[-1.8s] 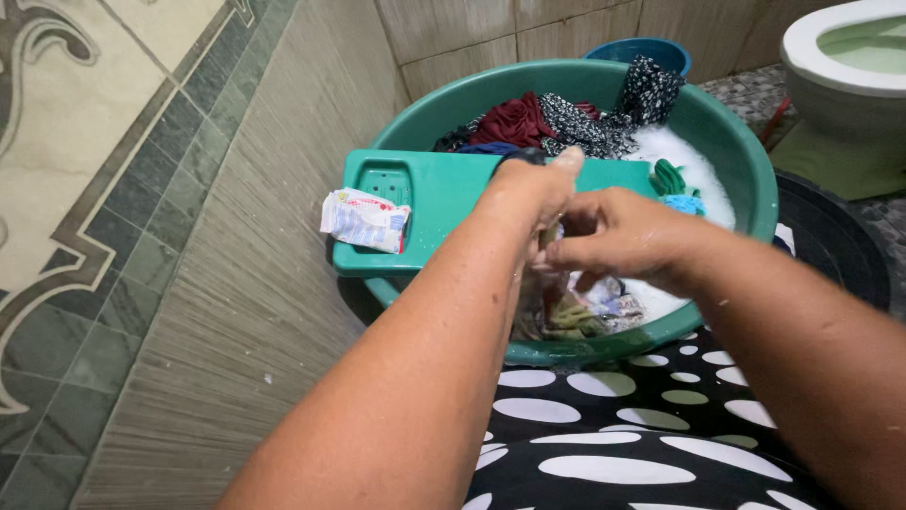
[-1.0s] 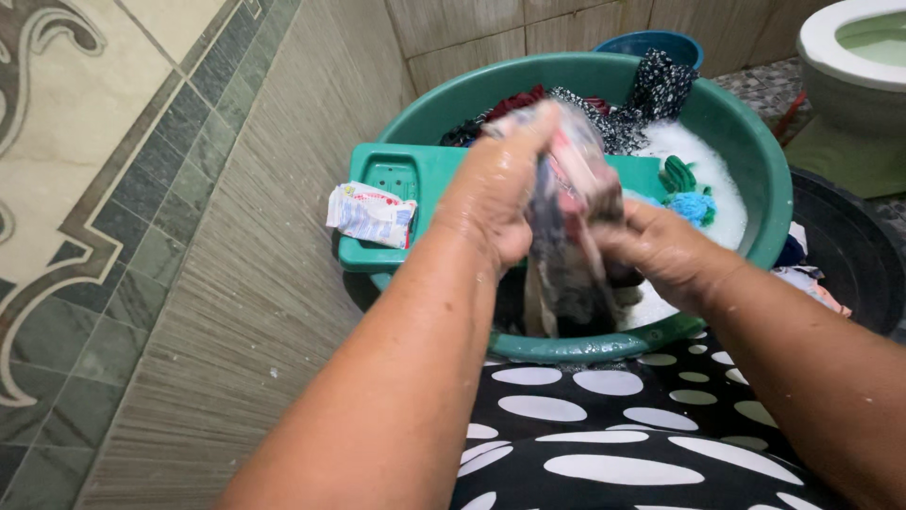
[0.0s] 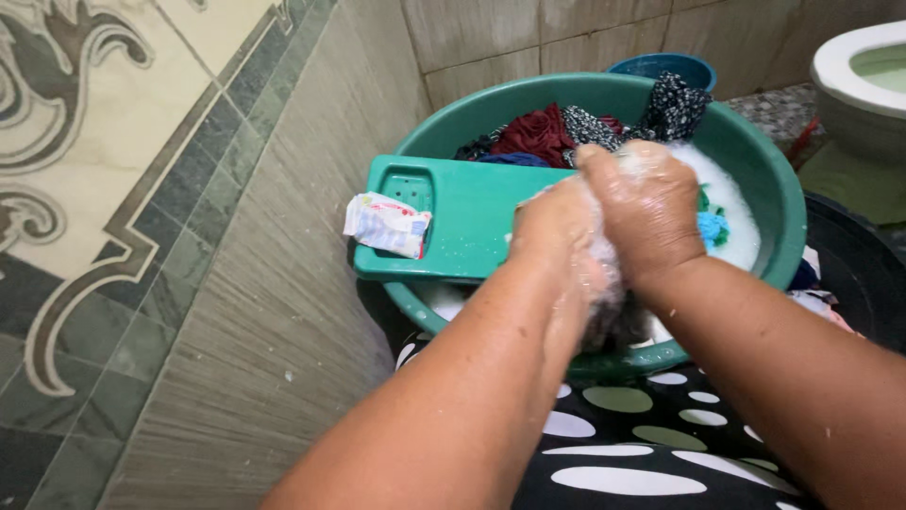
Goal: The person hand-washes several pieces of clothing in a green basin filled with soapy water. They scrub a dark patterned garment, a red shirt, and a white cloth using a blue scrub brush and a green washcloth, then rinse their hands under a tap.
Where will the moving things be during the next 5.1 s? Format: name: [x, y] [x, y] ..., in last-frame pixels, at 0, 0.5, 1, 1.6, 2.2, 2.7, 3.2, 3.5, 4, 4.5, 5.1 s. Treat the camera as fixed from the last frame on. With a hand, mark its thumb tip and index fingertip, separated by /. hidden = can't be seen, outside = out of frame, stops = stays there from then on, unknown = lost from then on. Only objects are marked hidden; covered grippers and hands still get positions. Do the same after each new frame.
black garment with pink floral print: [606, 276] [576, 269] [613, 268] [601, 258] [551, 231] [551, 231] [542, 280] [579, 280] [555, 287] [528, 240] [556, 217]
left hand: [606, 147]/[635, 164] [516, 205]/[514, 225] [593, 194]/[586, 205] [571, 220]/[548, 204] [525, 125]/[525, 132] [386, 150]/[393, 160] [422, 225]/[404, 218] [550, 244]/[548, 251] [540, 199]/[543, 206] [494, 99]/[487, 109] [420, 144]/[417, 161]
right hand: [569, 148]/[592, 171] [693, 148]/[693, 175] [618, 207]/[616, 200] [622, 158]/[608, 177] [566, 291]/[551, 283] [691, 115]/[684, 121] [661, 226]/[666, 210] [639, 282]/[646, 262] [582, 302]/[566, 285] [594, 284]/[592, 271] [730, 98]/[724, 99]

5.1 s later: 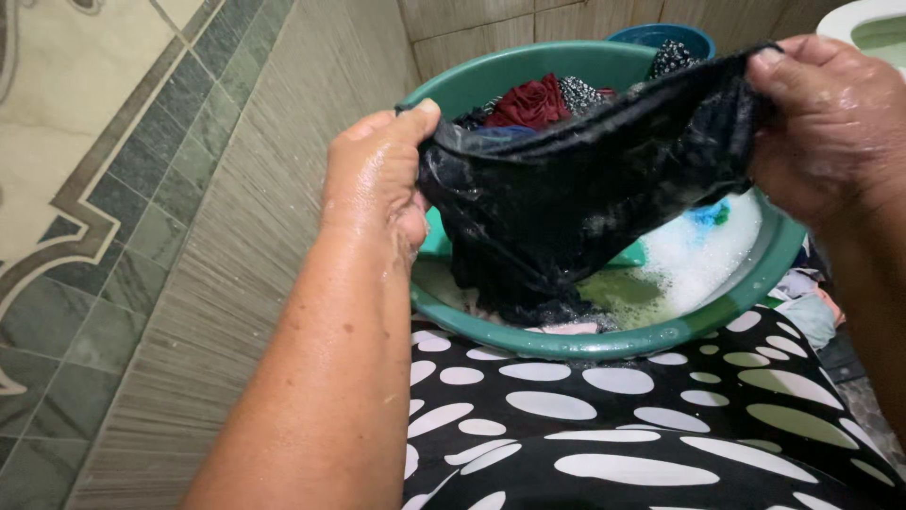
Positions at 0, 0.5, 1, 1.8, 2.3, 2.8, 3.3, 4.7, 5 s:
black garment with pink floral print: [566, 191] [569, 210] [557, 208] [550, 230] [568, 234] [588, 209] [556, 234] [566, 255] [542, 209]
blue and green scrubbing cloth: [708, 214] [704, 198] [702, 189] [580, 179] [550, 165] [539, 189] [575, 188] [626, 237] [613, 131]
left hand: [432, 107]/[427, 125] [436, 130]/[433, 143] [503, 193]/[482, 177] [507, 205]/[505, 198] [509, 206]/[506, 200] [505, 206]/[501, 199] [507, 210]/[502, 203] [539, 201]/[528, 208] [483, 131]/[462, 124]
right hand: [756, 74]/[750, 76] [707, 100]/[701, 100] [673, 230]/[695, 205] [587, 202]/[576, 192] [554, 201]/[541, 188] [542, 217]/[539, 214] [572, 202]/[570, 206] [630, 225]/[628, 206] [634, 132]/[638, 101]

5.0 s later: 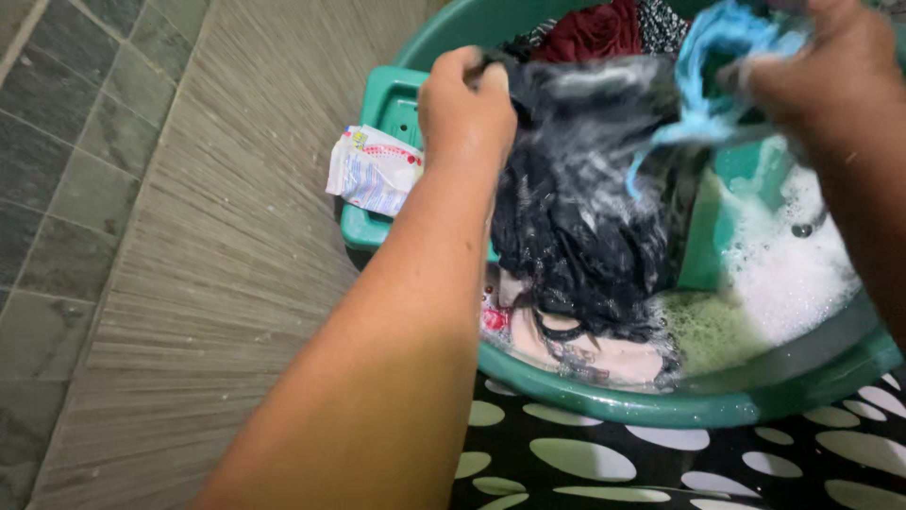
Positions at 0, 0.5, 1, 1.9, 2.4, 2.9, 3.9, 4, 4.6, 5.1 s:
black garment with pink floral print: [587, 191] [610, 202] [633, 203] [618, 213] [633, 212] [627, 211] [645, 181] [643, 180] [598, 214] [636, 174]
blue and green scrubbing cloth: [719, 78] [697, 158] [611, 175] [655, 162] [709, 176] [680, 180] [658, 56] [662, 30] [616, 147] [546, 190]
left hand: [512, 68]/[478, 53] [546, 217]/[548, 174] [541, 219]/[542, 193] [529, 204]/[529, 194] [529, 211]/[538, 209] [535, 211]/[541, 209] [660, 255]/[624, 237] [636, 220]/[625, 220] [499, 202]/[485, 201] [487, 201]/[481, 206]
right hand: [746, 77]/[764, 22] [697, 203]/[698, 176] [623, 220]/[623, 188] [666, 186]/[666, 165] [714, 190]/[726, 168] [693, 194]/[707, 163] [599, 94]/[608, 87] [601, 97]/[613, 85] [639, 186]/[635, 170] [581, 237]/[578, 216]

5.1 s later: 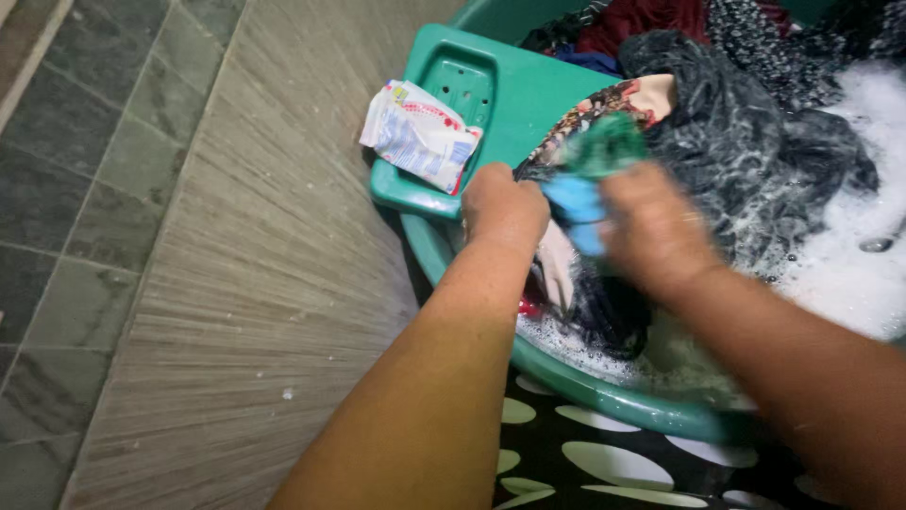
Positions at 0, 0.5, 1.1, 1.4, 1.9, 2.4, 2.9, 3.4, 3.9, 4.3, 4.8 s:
black garment with pink floral print: [687, 170] [700, 184] [713, 178] [650, 203] [679, 182] [671, 204] [823, 139] [774, 190] [798, 157] [740, 114] outside
blue and green scrubbing cloth: [587, 177] [568, 173] [571, 168] [735, 172] [666, 196] outside stops
left hand: [523, 182]/[515, 186] [527, 194]/[516, 185] [535, 190]/[524, 180] [526, 185]/[517, 183] [540, 189]/[527, 180] [629, 177]/[622, 181] outside [562, 114]/[583, 165] [687, 27]/[729, 22] outside outside
right hand: [615, 231]/[615, 208] [593, 219]/[598, 195] [593, 198]/[595, 177] [728, 200]/[738, 172] [656, 238]/[658, 216] [681, 276]/[727, 130] [653, 262]/[665, 210] [820, 144]/[881, 61] [867, 134]/[842, 75] outside/[816, 130] outside

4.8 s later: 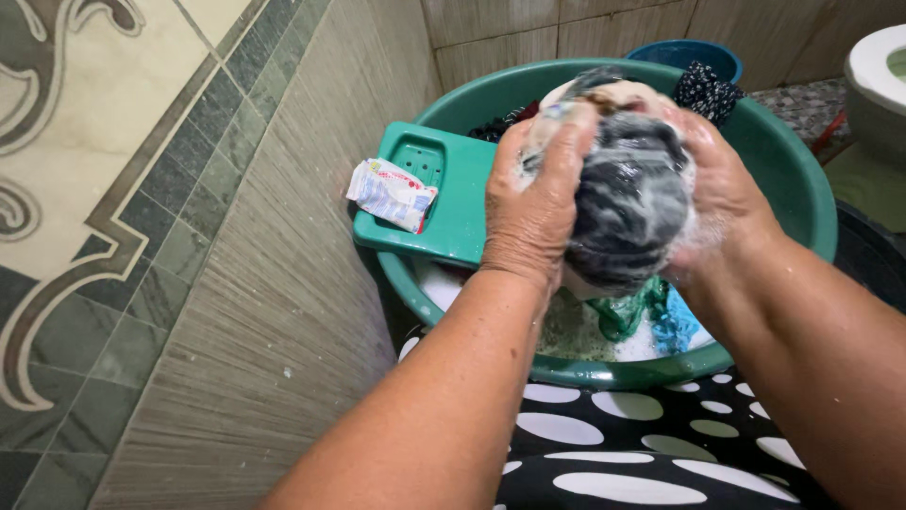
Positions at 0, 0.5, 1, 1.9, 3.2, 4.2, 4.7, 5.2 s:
black garment with pink floral print: [616, 184] [618, 194] [644, 190] [611, 187] [607, 171] outside [853, 320] hidden
blue and green scrubbing cloth: [648, 312] [648, 312] [648, 312] [648, 312] [648, 312] [648, 312] [648, 312] [626, 310]
left hand: [586, 118]/[574, 112] [559, 129]/[559, 131] [633, 152]/[593, 117] [584, 109]/[594, 106] [531, 126]/[566, 152] outside [727, 262]/[725, 275] [559, 285]/[563, 285]
right hand: [664, 84]/[624, 89] [639, 106]/[601, 118] [665, 128]/[631, 125] [603, 133]/[583, 132] [667, 133]/[652, 126] outside [897, 203]/[892, 204] [628, 314]/[629, 284]

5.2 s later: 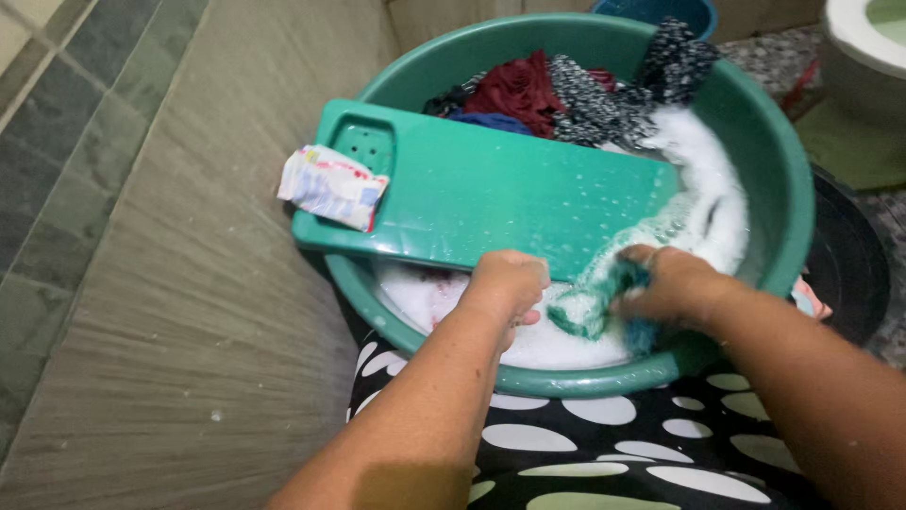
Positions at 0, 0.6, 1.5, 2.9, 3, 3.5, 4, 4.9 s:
blue and green scrubbing cloth: [616, 300] [664, 245] [717, 228] [717, 228] [717, 228] [717, 228] [717, 228] hidden
red garment: hidden hidden [467, 280] [614, 241] [618, 239] [614, 251] [604, 299] [617, 311]
left hand: [544, 275]/[548, 275] [493, 319]/[481, 307] [530, 331]/[538, 327] [514, 140]/[525, 118] [515, 141]/[524, 115] [504, 171]/[514, 159] [607, 207]/[605, 218] [620, 234]/[634, 212]
right hand: [618, 305]/[619, 270] [655, 234]/[655, 214] [557, 322]/[552, 290] [763, 150]/[771, 129] [787, 142]/[793, 124] [796, 130]/[778, 135] [635, 212]/[624, 212] [650, 216]/[637, 215]

